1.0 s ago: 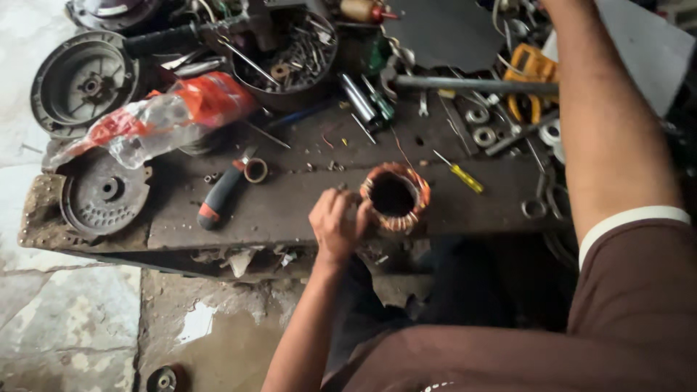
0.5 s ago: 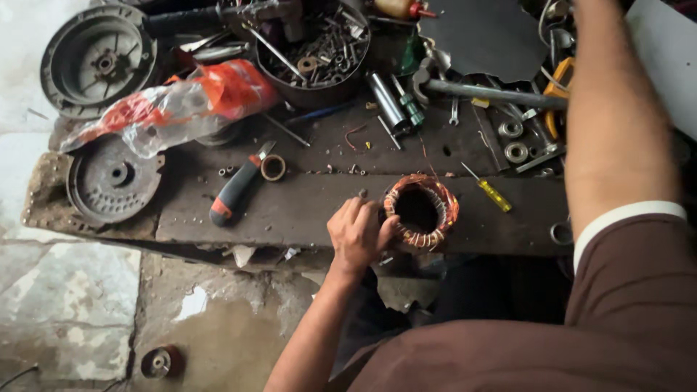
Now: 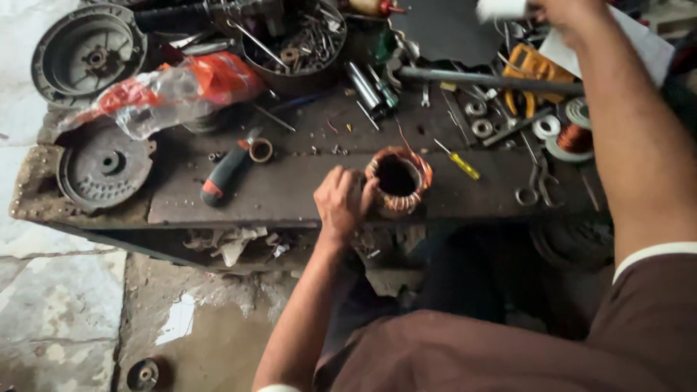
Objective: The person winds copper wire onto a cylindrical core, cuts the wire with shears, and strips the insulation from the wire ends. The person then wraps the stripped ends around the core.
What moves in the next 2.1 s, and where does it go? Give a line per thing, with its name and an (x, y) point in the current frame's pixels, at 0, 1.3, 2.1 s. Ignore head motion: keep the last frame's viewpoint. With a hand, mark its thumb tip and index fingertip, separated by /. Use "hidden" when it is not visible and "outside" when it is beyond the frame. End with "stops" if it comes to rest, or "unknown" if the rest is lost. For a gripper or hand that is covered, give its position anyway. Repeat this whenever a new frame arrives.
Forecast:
white thread spool: (505, 9) (393, 218) (319, 258)
left hand: (375, 179)/(360, 178) (402, 243)/(384, 204) (314, 259)/(316, 227)
right hand: (532, 1)/outside (410, 261)/(418, 235) (508, 320)/(494, 330)

